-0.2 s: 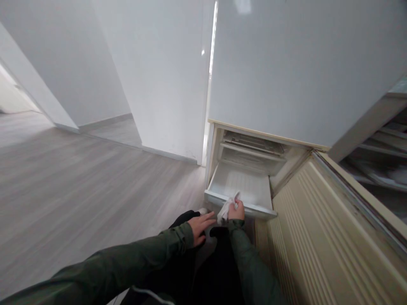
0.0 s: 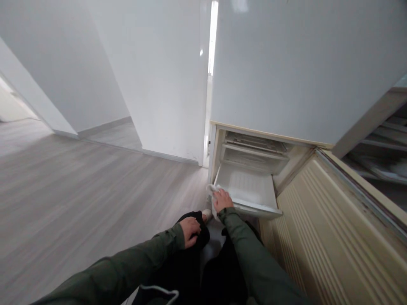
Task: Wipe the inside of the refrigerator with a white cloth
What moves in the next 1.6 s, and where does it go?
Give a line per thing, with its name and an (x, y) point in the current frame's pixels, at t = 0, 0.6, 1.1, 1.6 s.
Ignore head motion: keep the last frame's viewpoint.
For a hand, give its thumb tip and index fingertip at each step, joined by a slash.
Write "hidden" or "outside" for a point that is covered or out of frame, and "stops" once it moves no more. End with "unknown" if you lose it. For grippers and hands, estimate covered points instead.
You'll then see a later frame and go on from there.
white cloth: (214, 195) (270, 215) (216, 205) (247, 218)
left hand: (194, 237)/(199, 236) (203, 236)/(202, 236) stops
right hand: (219, 201)/(215, 194) (269, 223)/(262, 218) (222, 210)/(216, 209) (252, 219)/(249, 213)

